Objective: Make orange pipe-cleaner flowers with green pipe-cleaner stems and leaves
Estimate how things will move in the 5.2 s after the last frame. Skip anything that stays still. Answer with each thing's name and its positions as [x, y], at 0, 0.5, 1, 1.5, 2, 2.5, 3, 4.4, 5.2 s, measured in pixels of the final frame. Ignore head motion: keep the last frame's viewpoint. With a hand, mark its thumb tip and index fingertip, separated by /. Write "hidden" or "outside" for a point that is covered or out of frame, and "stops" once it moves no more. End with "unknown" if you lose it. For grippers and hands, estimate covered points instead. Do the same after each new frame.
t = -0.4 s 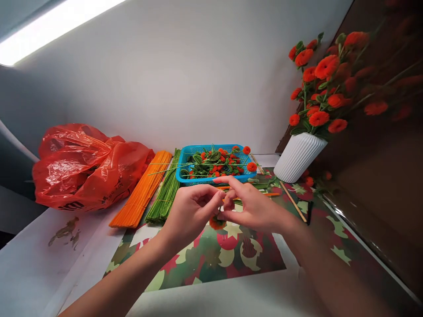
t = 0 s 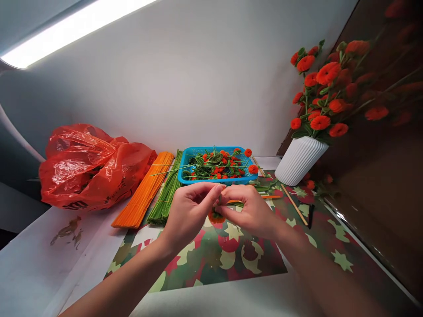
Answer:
orange pipe-cleaner flower with green stem: [216, 216] [225, 202] [224, 206] [223, 202] [227, 209] [223, 201] [224, 200] [225, 195] [222, 198]
left hand: [223, 189]/[226, 189] [228, 196]/[223, 197] [227, 195]/[221, 201] [226, 192]/[225, 198] [231, 199]/[228, 207] [221, 188]/[221, 195] [229, 197]/[224, 199] [225, 191]/[225, 193] [221, 189]/[223, 205]
right hand: [218, 207]/[218, 217] [224, 195]/[227, 203] [223, 197]/[228, 204] [227, 196]/[227, 200] [231, 198]/[231, 203] [229, 191]/[230, 199] [227, 194]/[229, 201] [229, 192]/[230, 193] [226, 193]/[227, 197]

